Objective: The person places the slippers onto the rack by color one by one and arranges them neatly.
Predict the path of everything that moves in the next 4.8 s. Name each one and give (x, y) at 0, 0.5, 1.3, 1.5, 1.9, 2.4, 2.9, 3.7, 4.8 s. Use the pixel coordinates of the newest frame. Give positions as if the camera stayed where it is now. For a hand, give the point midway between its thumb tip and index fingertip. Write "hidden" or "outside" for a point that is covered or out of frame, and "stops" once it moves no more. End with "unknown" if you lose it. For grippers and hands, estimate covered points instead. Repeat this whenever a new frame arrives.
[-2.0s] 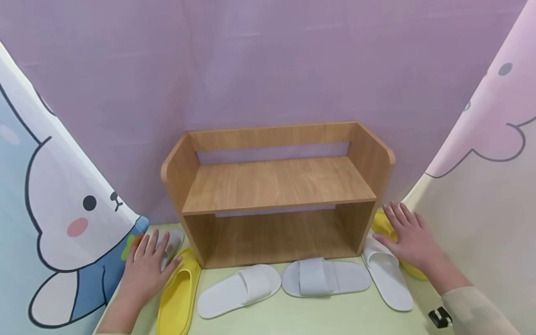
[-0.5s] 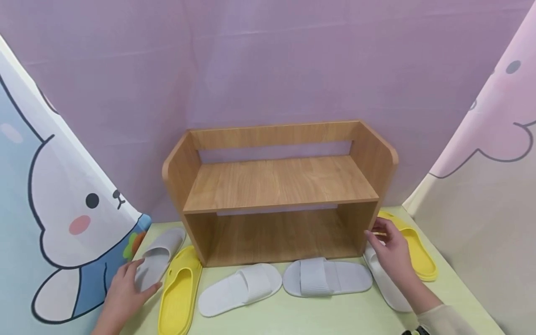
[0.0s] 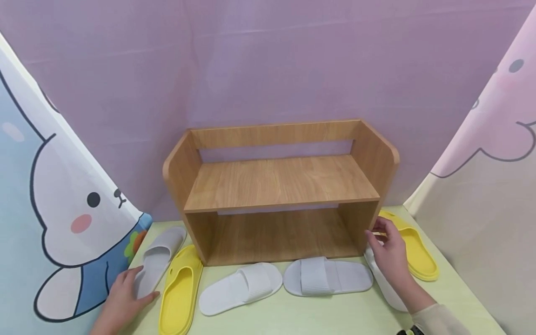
light gray ribbed slipper: (158, 259) (158, 259) (161, 258) (160, 258) (158, 255) (153, 246) (152, 234) (148, 211) (145, 186)
left hand: (149, 282) (148, 284) (145, 286) (144, 286) (141, 282) (136, 271) (134, 259) (132, 244) (129, 222)

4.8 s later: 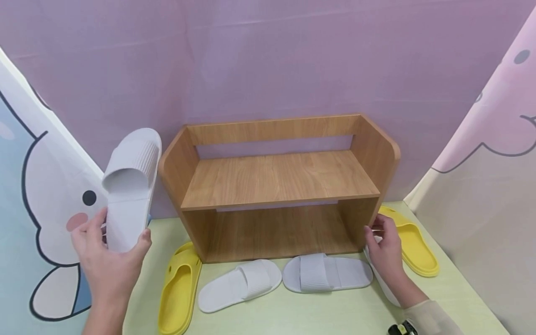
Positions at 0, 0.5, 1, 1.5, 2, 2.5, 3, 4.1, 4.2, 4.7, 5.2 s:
light gray ribbed slipper: (132, 188) (131, 180) (155, 172) (186, 173) (203, 173) (207, 177) (209, 181) (212, 184) stops
left hand: (125, 221) (126, 218) (145, 207) (173, 203) (191, 200) (197, 200) (199, 202) (206, 201) stops

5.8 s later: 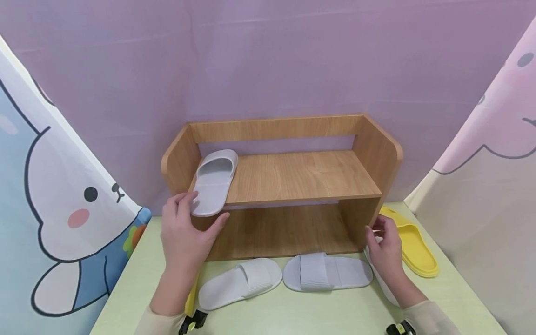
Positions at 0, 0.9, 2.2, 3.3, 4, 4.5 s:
left hand: (209, 204) (198, 215) (189, 230) (193, 233) stops
right hand: (369, 223) (369, 223) (369, 223) (369, 223) (356, 250) (336, 275)

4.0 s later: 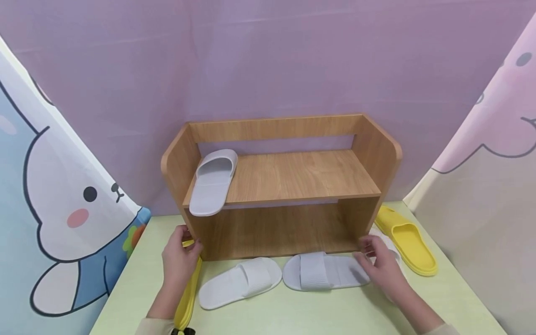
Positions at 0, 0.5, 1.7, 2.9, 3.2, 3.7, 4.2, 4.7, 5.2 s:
light gray ribbed slipper: (326, 271) (326, 271) (325, 271) (320, 256) (314, 248) (305, 232) (299, 206) (298, 186) (288, 172)
right hand: (356, 249) (336, 274) (336, 275) (337, 261) (333, 253) (324, 238) (321, 218) (319, 199) (308, 187)

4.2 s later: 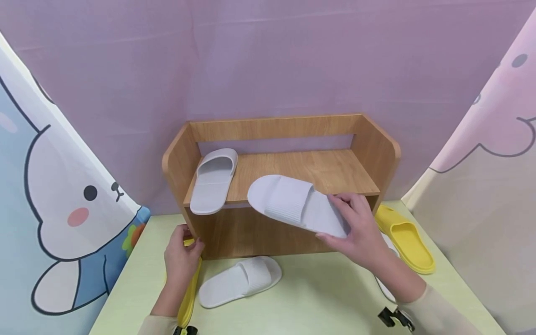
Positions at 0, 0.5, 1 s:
light gray ribbed slipper: (299, 205) (298, 185) (288, 171)
right hand: (321, 216) (319, 198) (308, 186)

